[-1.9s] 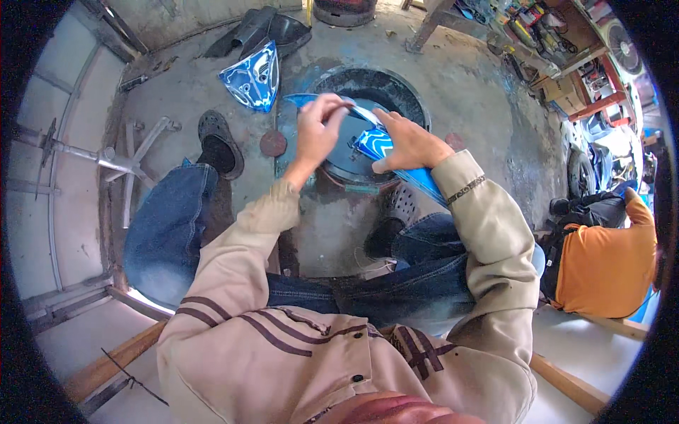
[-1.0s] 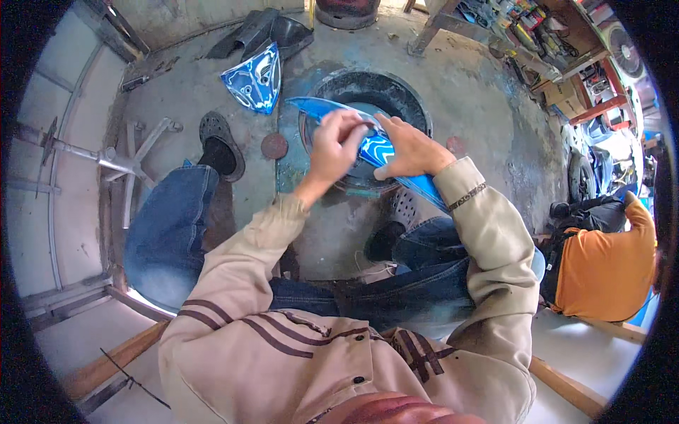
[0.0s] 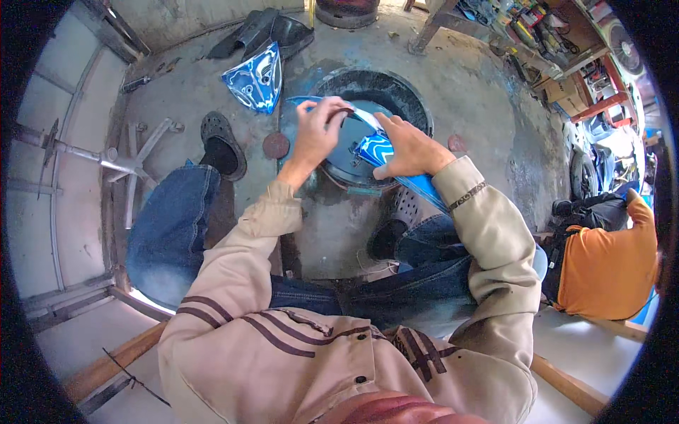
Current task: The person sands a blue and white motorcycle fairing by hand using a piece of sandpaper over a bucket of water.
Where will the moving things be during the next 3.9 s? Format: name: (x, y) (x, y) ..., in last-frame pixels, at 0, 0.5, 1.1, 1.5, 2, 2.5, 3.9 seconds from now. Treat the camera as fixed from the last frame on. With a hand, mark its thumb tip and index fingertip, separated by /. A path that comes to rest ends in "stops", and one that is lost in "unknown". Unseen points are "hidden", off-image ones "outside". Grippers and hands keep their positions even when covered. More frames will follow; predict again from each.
reddish-brown sandpaper piece: (337, 113) (321, 108) (320, 117) (336, 114) (343, 119) (350, 123) (342, 121)
left hand: (355, 123)/(360, 117) (327, 104)/(323, 96) (324, 104)/(317, 96) (344, 117)/(342, 94) (355, 126)/(356, 111) (356, 128)/(361, 118) (353, 118)/(356, 108)

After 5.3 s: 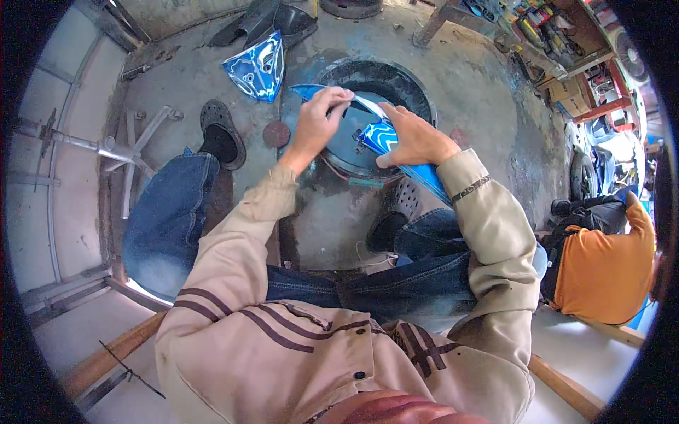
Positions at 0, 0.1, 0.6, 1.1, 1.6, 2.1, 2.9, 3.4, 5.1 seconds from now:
reddish-brown sandpaper piece: (335, 107) (354, 125) (348, 117) (344, 110) (345, 113) (358, 125) (346, 110) stops
left hand: (349, 107)/(348, 96) (359, 116)/(358, 106) (357, 115)/(358, 104) (358, 113)/(357, 102) (356, 114)/(360, 106) (358, 115)/(362, 107) (355, 111)/(359, 104) (356, 110)/(358, 103) (352, 105)/(354, 85)

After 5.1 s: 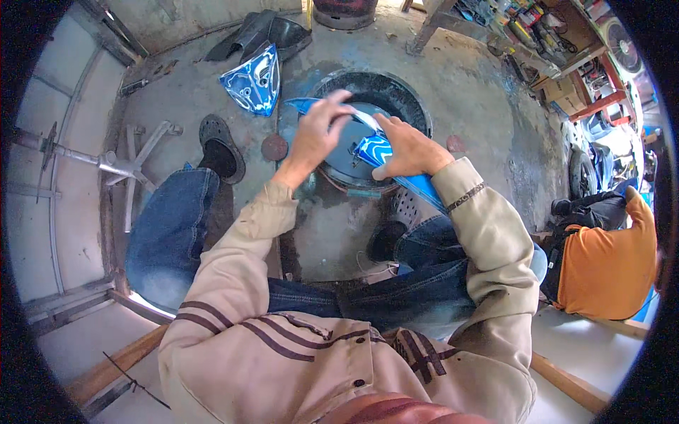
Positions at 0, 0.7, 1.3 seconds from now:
reddish-brown sandpaper piece: (338, 119) (352, 136) (352, 136)
left hand: (348, 118)/(349, 98) (358, 131)/(361, 122) (353, 127)/(356, 117)

